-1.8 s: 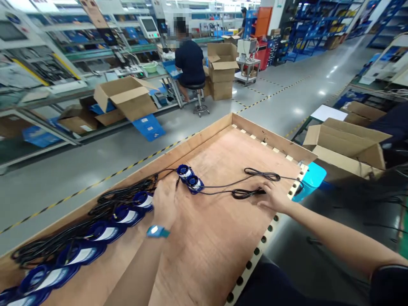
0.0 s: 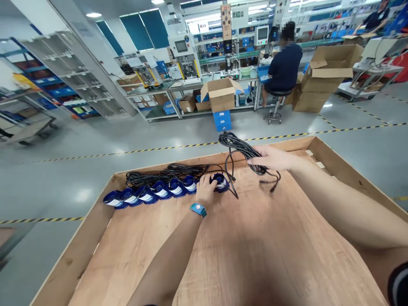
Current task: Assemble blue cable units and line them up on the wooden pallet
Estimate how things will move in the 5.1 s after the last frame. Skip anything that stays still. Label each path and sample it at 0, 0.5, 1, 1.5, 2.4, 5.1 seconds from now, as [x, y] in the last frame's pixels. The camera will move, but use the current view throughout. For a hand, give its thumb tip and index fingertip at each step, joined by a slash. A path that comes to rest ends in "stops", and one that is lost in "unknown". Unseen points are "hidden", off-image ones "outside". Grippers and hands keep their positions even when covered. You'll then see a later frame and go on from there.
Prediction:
left hand: [215, 185]/[217, 183] [210, 184]/[206, 171] [214, 183]/[204, 168] [217, 171]/[212, 163] [201, 179]/[195, 177] unknown
right hand: [246, 164]/[252, 160] [218, 128]/[221, 127] [220, 136]/[223, 135] [224, 137]/[228, 137] [225, 150]/[226, 148] unknown

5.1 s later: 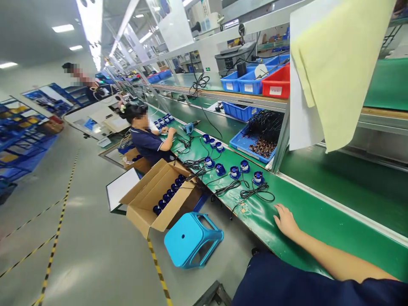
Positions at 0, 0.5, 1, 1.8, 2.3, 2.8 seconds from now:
right hand: [275, 215]/[273, 207] [237, 190]/[236, 185] [226, 158]/[224, 155] [220, 152]/[216, 147] [221, 156]/[221, 154] [218, 155]/[219, 154]

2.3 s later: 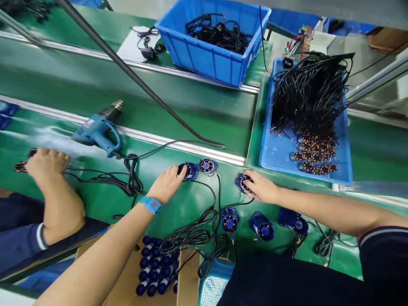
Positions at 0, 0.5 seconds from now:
left hand: [173, 177]/[185, 166] [198, 180]/[198, 167]

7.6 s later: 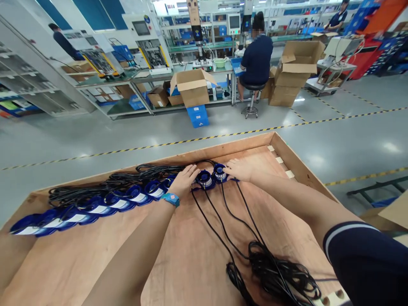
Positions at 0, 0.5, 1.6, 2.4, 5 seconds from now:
pair of blue units with black cables: [222, 173] [229, 173] [229, 173] [230, 170] hidden
left hand: [196, 179]/[200, 168] [230, 300]/[231, 286] [262, 272]/[279, 282] [241, 179]/[239, 164] unknown
right hand: [225, 176]/[222, 169] outside/[290, 253] outside/[261, 298] [272, 160]/[264, 152] outside

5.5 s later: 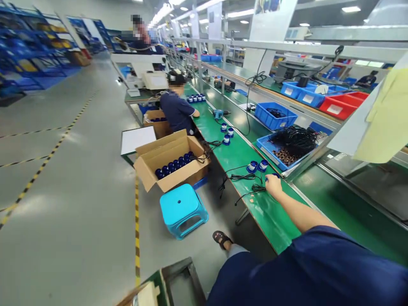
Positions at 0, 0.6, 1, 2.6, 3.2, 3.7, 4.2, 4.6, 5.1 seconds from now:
right hand: [269, 181]/[265, 178] [262, 170]/[261, 163] [266, 180]/[268, 173] unknown

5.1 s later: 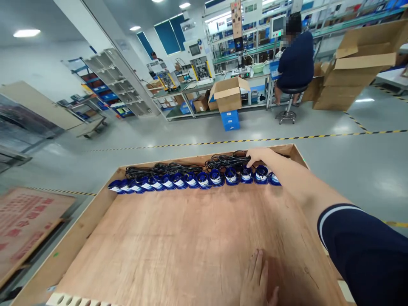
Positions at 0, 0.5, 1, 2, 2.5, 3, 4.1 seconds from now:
right hand: [248, 168]/[248, 162] [249, 169]/[250, 163] [249, 162]/[250, 159] [243, 189]/[244, 170] [193, 192]/[199, 175] [177, 193]/[178, 177] [201, 183]/[200, 172]

